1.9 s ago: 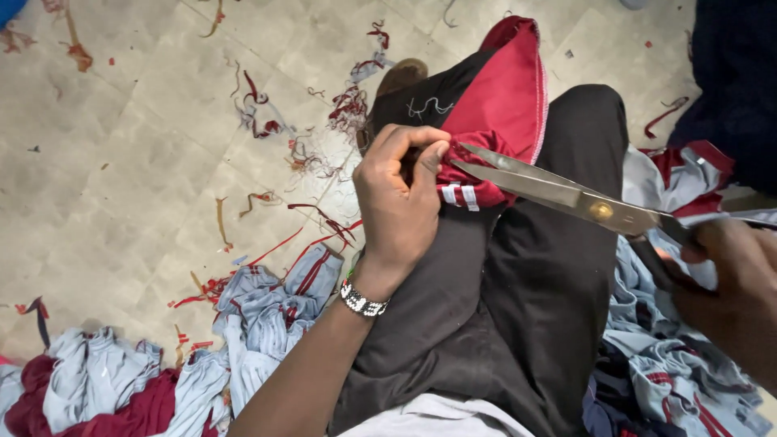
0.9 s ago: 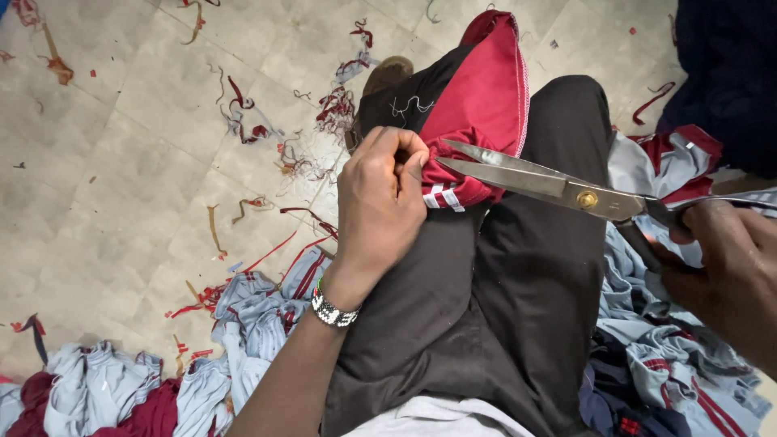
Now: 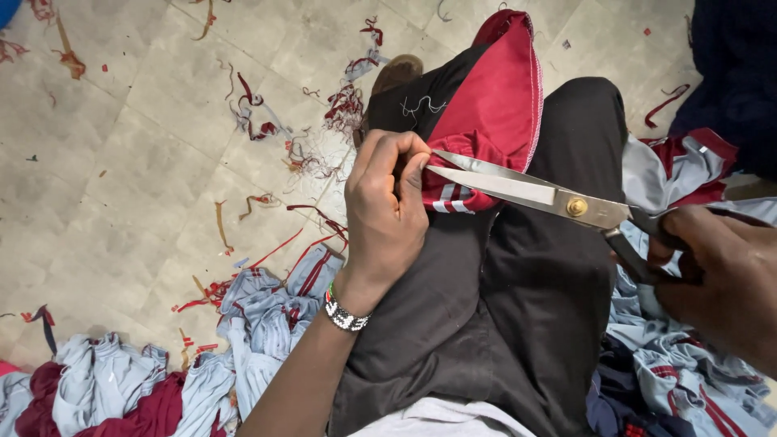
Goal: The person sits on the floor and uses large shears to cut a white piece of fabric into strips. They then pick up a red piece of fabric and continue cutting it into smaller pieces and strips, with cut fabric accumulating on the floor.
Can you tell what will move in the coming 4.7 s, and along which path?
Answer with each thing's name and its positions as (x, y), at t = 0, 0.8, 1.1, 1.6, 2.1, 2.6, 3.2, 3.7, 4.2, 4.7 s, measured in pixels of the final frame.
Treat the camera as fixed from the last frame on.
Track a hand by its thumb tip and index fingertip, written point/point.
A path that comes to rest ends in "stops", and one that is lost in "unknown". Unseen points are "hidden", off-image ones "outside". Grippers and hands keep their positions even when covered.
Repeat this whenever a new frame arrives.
large metal shears with black handles: (577, 206) (569, 198) (561, 196) (520, 46) (735, 128) (687, 184) (630, 15) outside outside (528, 127)
red and pale blue garment with white stripes: (488, 119) (484, 120) (482, 119) (472, 144) (539, 158) (569, 194) (539, 164) (547, 136) (516, 54) outside
left hand: (421, 159)/(426, 154) (420, 166)/(423, 162) (422, 168)/(425, 166) (311, 146)/(327, 171) (460, 174)/(486, 199) (538, 165)/(550, 172) (559, 177)/(558, 158) (562, 160)/(554, 170) (519, 109)/outside (476, 72)/outside
right hand: (670, 296)/(667, 258) (655, 267)/(661, 236) (669, 252)/(658, 222) (500, 174)/(538, 159) (575, 264)/(638, 267) (553, 294)/(609, 304) (545, 157)/(574, 136) (581, 106)/(605, 105) (554, 121)/(599, 125) (504, 209)/(533, 199)

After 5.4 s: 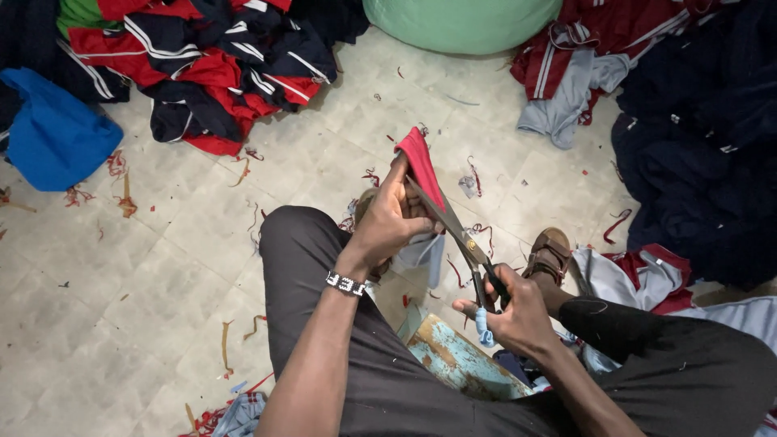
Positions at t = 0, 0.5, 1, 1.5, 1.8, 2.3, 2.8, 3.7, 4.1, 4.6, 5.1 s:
red and pale blue garment with white stripes: (420, 172) (421, 173) (429, 189) (426, 181) (422, 176) (426, 178) (426, 178) (434, 187) (434, 187) (437, 193) (440, 195)
left hand: (435, 227)/(423, 145) (439, 233)/(424, 148) (440, 215)/(435, 169) (441, 228)/(428, 163) (438, 224)/(421, 156) (440, 224)/(430, 162) (434, 222)/(435, 166) (433, 215)/(436, 177) (431, 221)/(434, 182) (431, 232)/(440, 195) (437, 225)/(441, 197)
right hand: (457, 310)/(488, 298) (452, 311)/(481, 308) (449, 304)/(476, 306) (451, 308)/(481, 303) (452, 312)/(484, 306) (450, 309)/(479, 303) (450, 313)/(478, 309) (452, 320)/(481, 324) (456, 324)/(488, 320) (453, 325)/(487, 316) (456, 321)/(487, 325)

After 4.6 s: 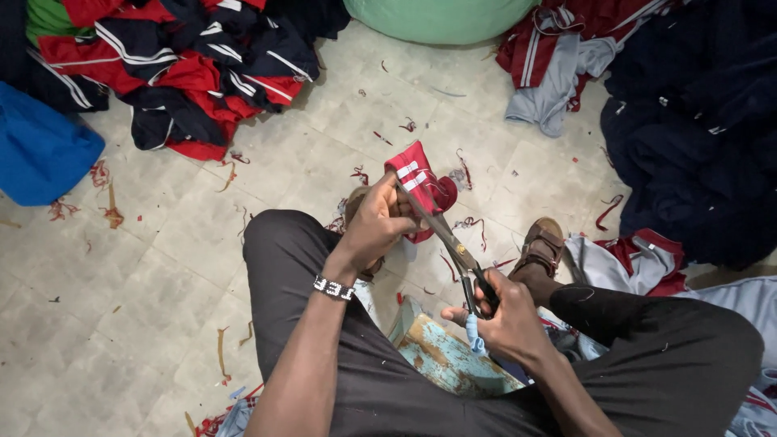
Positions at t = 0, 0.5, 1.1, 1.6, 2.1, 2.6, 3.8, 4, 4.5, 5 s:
large metal shears with black handles: (458, 249) (456, 247) (457, 252) (459, 249) (456, 248) (460, 251) (458, 249) (457, 248) (456, 247) (480, 231)
red and pale blue garment with white stripes: (421, 185) (423, 186) (412, 180) (416, 179) (423, 189) (402, 177) (411, 182) (410, 179) (414, 185) (402, 176)
left hand: (418, 225)/(424, 186) (423, 217)/(425, 188) (419, 216)/(399, 145) (429, 223)/(402, 147) (422, 215)/(426, 168) (416, 217)/(414, 178) (433, 233)/(423, 185) (429, 235)/(420, 192) (430, 239)/(424, 188) (426, 211)/(404, 156)
right hand: (445, 317)/(479, 306) (448, 312)/(479, 315) (445, 319)/(480, 313) (444, 320)/(479, 311) (446, 317)/(474, 318) (447, 319)/(480, 313) (444, 321)/(476, 314) (443, 320)/(473, 315) (440, 318)/(469, 314) (462, 295)/(488, 292)

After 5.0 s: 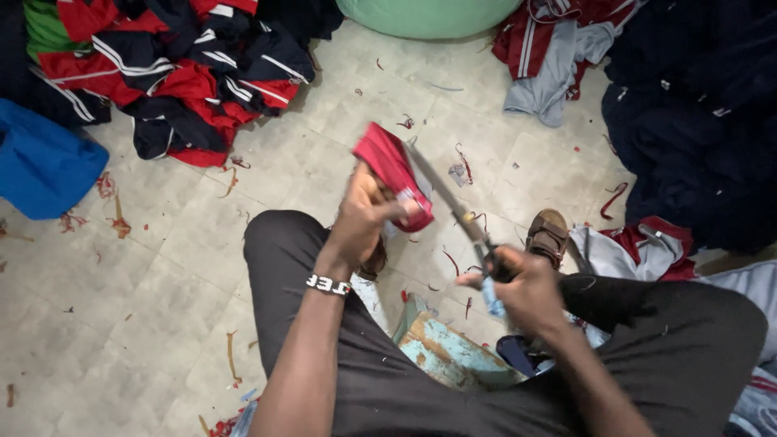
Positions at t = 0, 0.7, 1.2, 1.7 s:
large metal shears with black handles: (467, 221) (482, 364) outside outside
red and pale blue garment with white stripes: (393, 174) (390, 39) (480, 93) (522, 193)
right hand: (460, 288)/(486, 284) (516, 414)/(505, 403) (439, 123)/(455, 116) (532, 123)/(524, 135)

